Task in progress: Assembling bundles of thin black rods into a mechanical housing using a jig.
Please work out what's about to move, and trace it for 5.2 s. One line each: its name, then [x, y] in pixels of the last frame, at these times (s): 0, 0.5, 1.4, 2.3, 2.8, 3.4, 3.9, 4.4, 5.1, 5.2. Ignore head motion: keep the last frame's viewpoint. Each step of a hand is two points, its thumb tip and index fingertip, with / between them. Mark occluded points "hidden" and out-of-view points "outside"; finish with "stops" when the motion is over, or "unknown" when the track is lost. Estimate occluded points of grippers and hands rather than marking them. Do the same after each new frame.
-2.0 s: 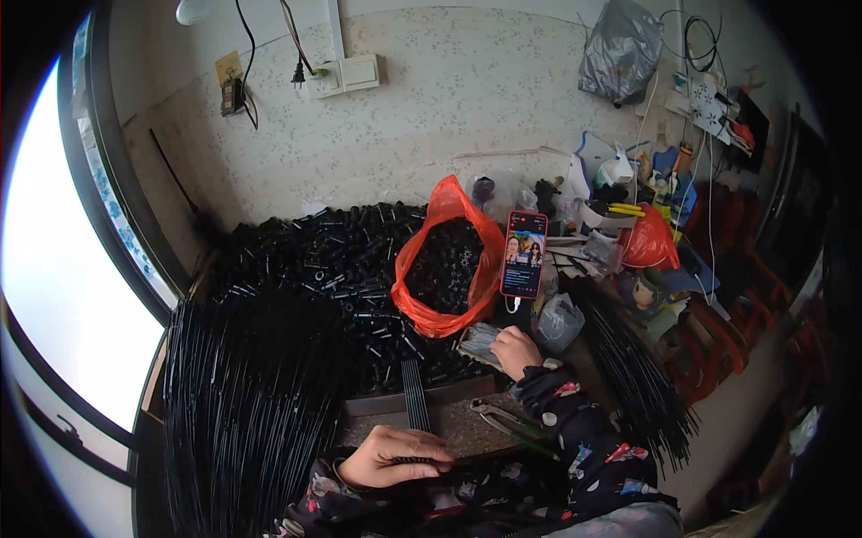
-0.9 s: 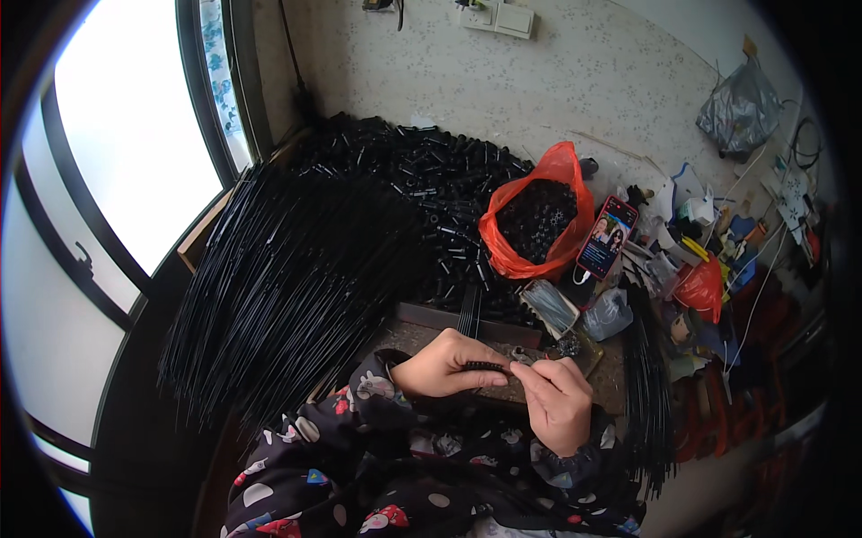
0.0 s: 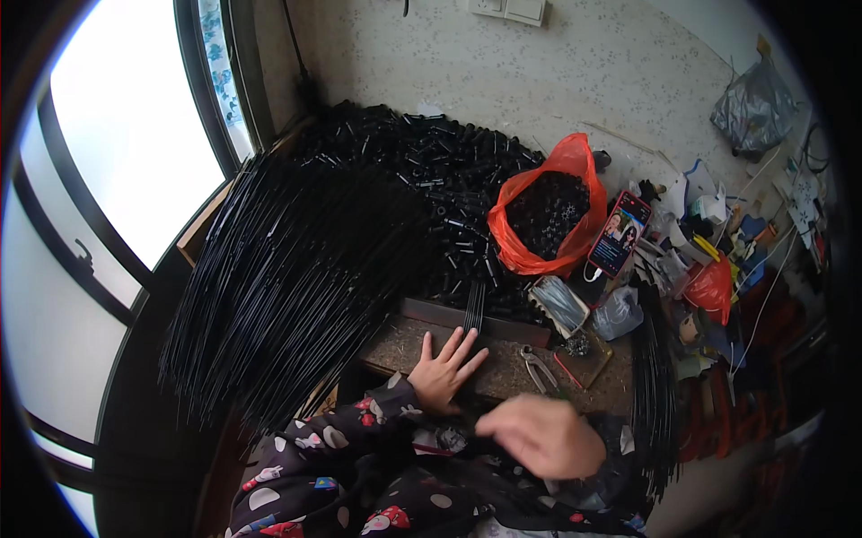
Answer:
bundle of thin black rods: [462, 373] [453, 389] [451, 395] [448, 397] [450, 398] stops
thin silver wire: [487, 411] [471, 427] hidden [421, 480] [425, 479] [432, 486] [441, 481] [440, 469] hidden hidden
left hand: [465, 404]/[485, 352] [445, 425]/[467, 375] [455, 432]/[469, 375] [448, 429]/[467, 375] [450, 430]/[469, 376] [448, 425]/[471, 376] [447, 422]/[472, 375] [451, 441]/[469, 386] stops
right hand: [500, 444]/[481, 431] [561, 309]/[563, 307] [508, 322]/[501, 318] [506, 321]/[500, 318] [496, 317]/[492, 312] [513, 325]/[509, 322] [557, 306]/[561, 301] [528, 314]/[525, 310] [507, 323]/[501, 319] [507, 322]/[500, 319]

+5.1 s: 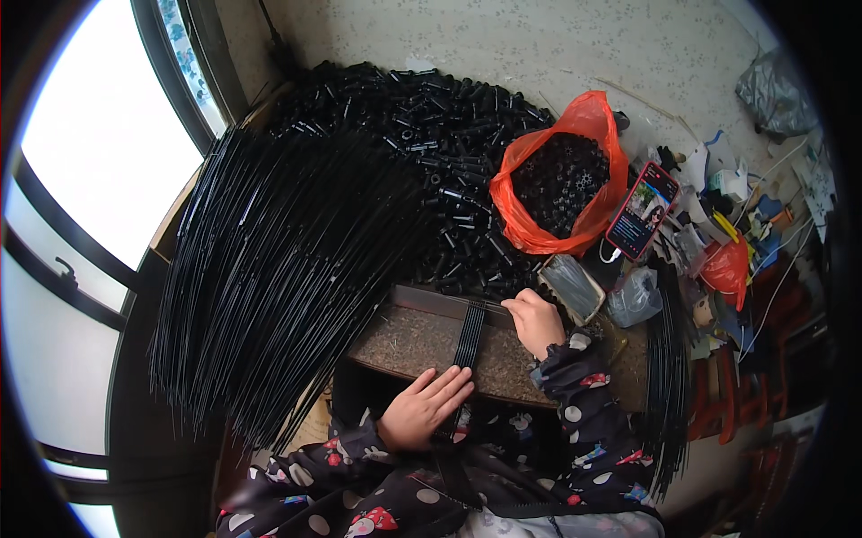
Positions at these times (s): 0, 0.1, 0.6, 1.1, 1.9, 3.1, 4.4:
bundle of thin black rods: [454, 401] [454, 402] [454, 403] [454, 408] [457, 401] [489, 421] [482, 444]
long black plastic runner: hidden hidden hidden hidden hidden [469, 224] [464, 316]
left hand: [455, 438]/[471, 382] [453, 437]/[471, 382] [449, 435]/[471, 382] [458, 446]/[470, 389] [429, 353]/[441, 370] [475, 242]/[473, 212] [452, 320]/[454, 306]
right hand: [514, 310]/[506, 305] [513, 308]/[505, 304] [511, 309]/[507, 304] [470, 472]/[439, 432] [458, 418]/[426, 419] [510, 382]/[498, 378] [505, 396]/[500, 391]

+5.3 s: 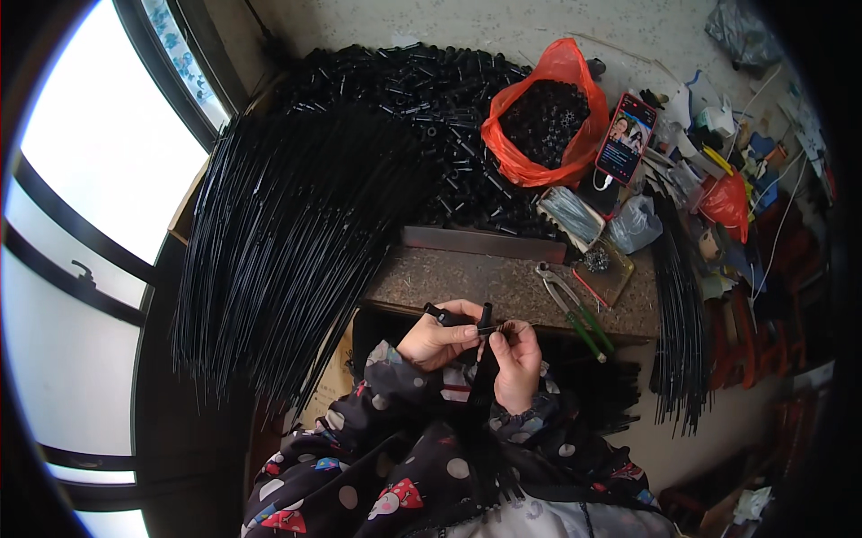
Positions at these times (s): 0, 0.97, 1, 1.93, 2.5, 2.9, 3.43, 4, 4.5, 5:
long black plastic runner: [440, 315] [432, 313] [432, 312] [438, 319] [438, 308] [489, 285] [480, 281] [469, 298] [499, 314] [499, 347]
left hand: [470, 327]/[480, 314] [467, 327]/[472, 311] [466, 327]/[472, 311] [469, 335]/[475, 327] [457, 319]/[469, 307] [493, 301]/[502, 285] [482, 309]/[483, 296] [479, 310]/[473, 308] [490, 357]/[489, 322] [477, 367]/[484, 358]
right hand: [495, 334]/[499, 328] [487, 330]/[493, 323] [487, 330]/[493, 322] [487, 338]/[468, 331] [477, 347]/[461, 339] [489, 337]/[485, 337] [484, 336]/[481, 339] [477, 341]/[475, 339] [496, 348]/[484, 334] [502, 373]/[485, 361]

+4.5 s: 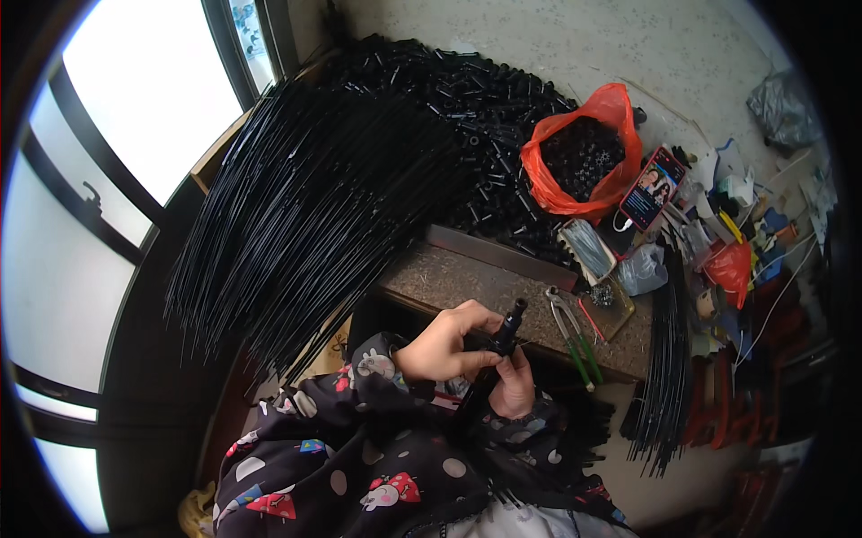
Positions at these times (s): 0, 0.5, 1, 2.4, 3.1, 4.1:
bundle of thin black rods: [474, 401] [478, 402] [478, 401] [474, 331] [492, 333] [446, 280]
green-handled pincers: [572, 336] [572, 336] [572, 336] [572, 336] [572, 336] [530, 361]
long black plastic runner: [510, 324] [507, 354] [490, 374] [490, 303] [503, 322] [460, 263]
thin silver wire: hidden hidden hidden [494, 342] [509, 351] [474, 311]
left hand: [494, 363]/[500, 331] [483, 370]/[490, 362] [471, 380]/[481, 372] [487, 350]/[493, 329] [517, 345]/[525, 322] [494, 359]/[482, 220]
right hand: [499, 357]/[490, 341] [501, 381]/[487, 367] [487, 395]/[471, 380] [481, 344]/[502, 333] [525, 368]/[539, 351] [561, 417]/[556, 406]

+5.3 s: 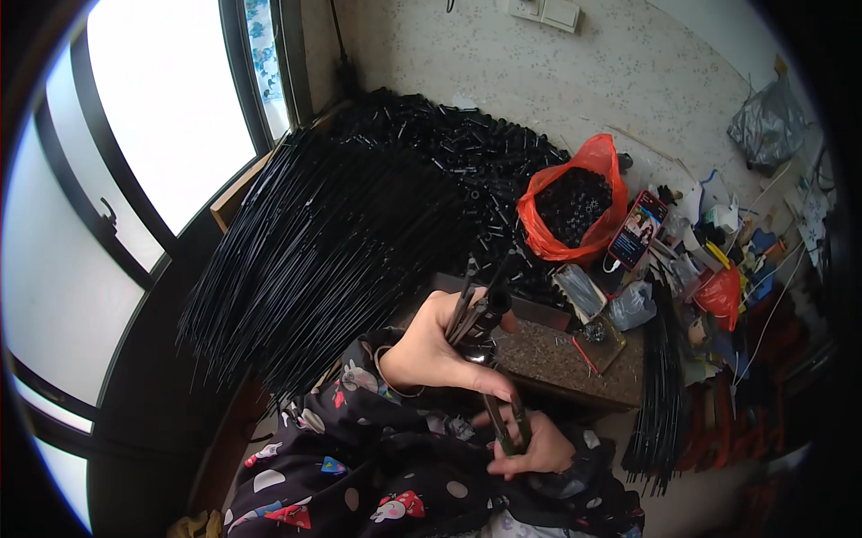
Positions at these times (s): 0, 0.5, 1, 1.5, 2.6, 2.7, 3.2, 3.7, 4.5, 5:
bundle of thin black rods: [470, 320] [467, 316] [445, 322] [423, 310] [445, 306] [442, 302] [464, 305] [457, 308] [462, 320] [489, 322]
green-handled pincers: [504, 410] [511, 405] [508, 387] [548, 358] [541, 364] [541, 364] [498, 401] [491, 399] [508, 407] [503, 410]
long black plastic runner: [492, 309] [491, 306] [459, 308] [435, 301] [457, 289] [456, 286] [483, 295] [474, 305] [479, 315] [509, 317]
thin silver wire: hidden hidden hidden [464, 326] [476, 341] [475, 339] hidden hidden hidden hidden
left hand: [501, 408]/[508, 333] [509, 367]/[498, 331] [511, 366]/[506, 320] [466, 343]/[460, 322] [469, 322]/[469, 325] [468, 322]/[468, 324] [490, 333]/[491, 322] [504, 345]/[498, 322] [503, 383]/[495, 328] [527, 363]/[511, 334]
right hand: [501, 452]/[499, 420] [517, 442]/[493, 408] [494, 418]/[503, 404] [550, 423]/[553, 386] [572, 408]/[573, 395] [575, 405]/[575, 390] [504, 450]/[487, 433] [497, 436]/[497, 410] [506, 422]/[507, 399] [490, 446]/[478, 427]

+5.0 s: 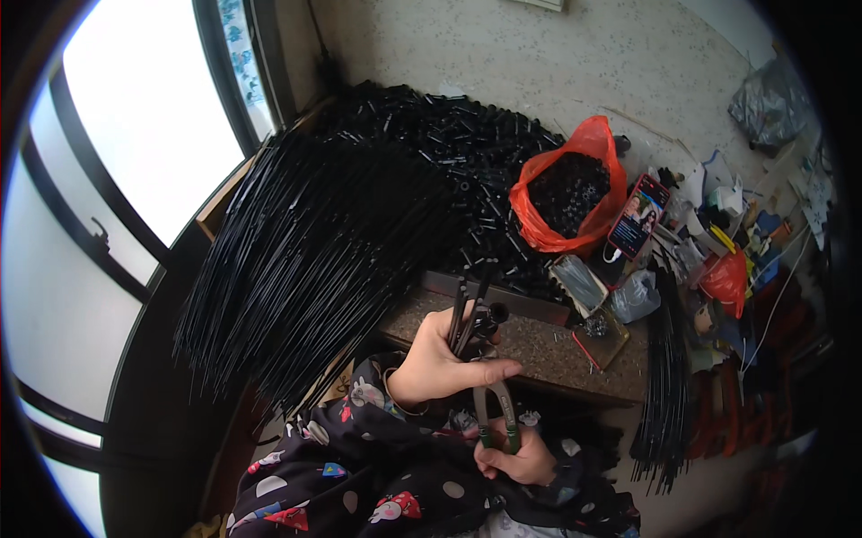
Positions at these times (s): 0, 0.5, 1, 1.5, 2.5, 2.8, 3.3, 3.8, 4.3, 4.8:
bundle of thin black rods: [469, 330] [454, 324] [458, 326] [446, 340] [506, 368] [510, 365] [441, 320] [452, 335] [450, 330] [456, 326]
green-handled pincers: [496, 414] [602, 311] [564, 317] [564, 316] [618, 344] [604, 417] [497, 405] [512, 424] [507, 404] [521, 379]
long black plastic runner: [490, 323] [460, 329] [467, 328] [456, 342] [525, 361] [529, 357] [451, 306] [467, 325] [463, 324] [472, 319]
left hand: [512, 372]/[494, 341] [508, 361]/[494, 317] [506, 362]/[497, 321] [496, 377]/[487, 340] [548, 407]/[541, 337] [544, 410]/[541, 334] [487, 393]/[489, 316] [503, 373]/[487, 351] [508, 376]/[492, 338] [499, 362]/[489, 327]
right hand: [481, 453]/[469, 434] [594, 332]/[601, 325] [586, 333]/[586, 330] [583, 332]/[583, 326] [529, 388]/[549, 371] [517, 385]/[544, 377] [498, 441]/[487, 424] [519, 448]/[492, 413] [505, 435]/[498, 411] [518, 410]/[520, 379]

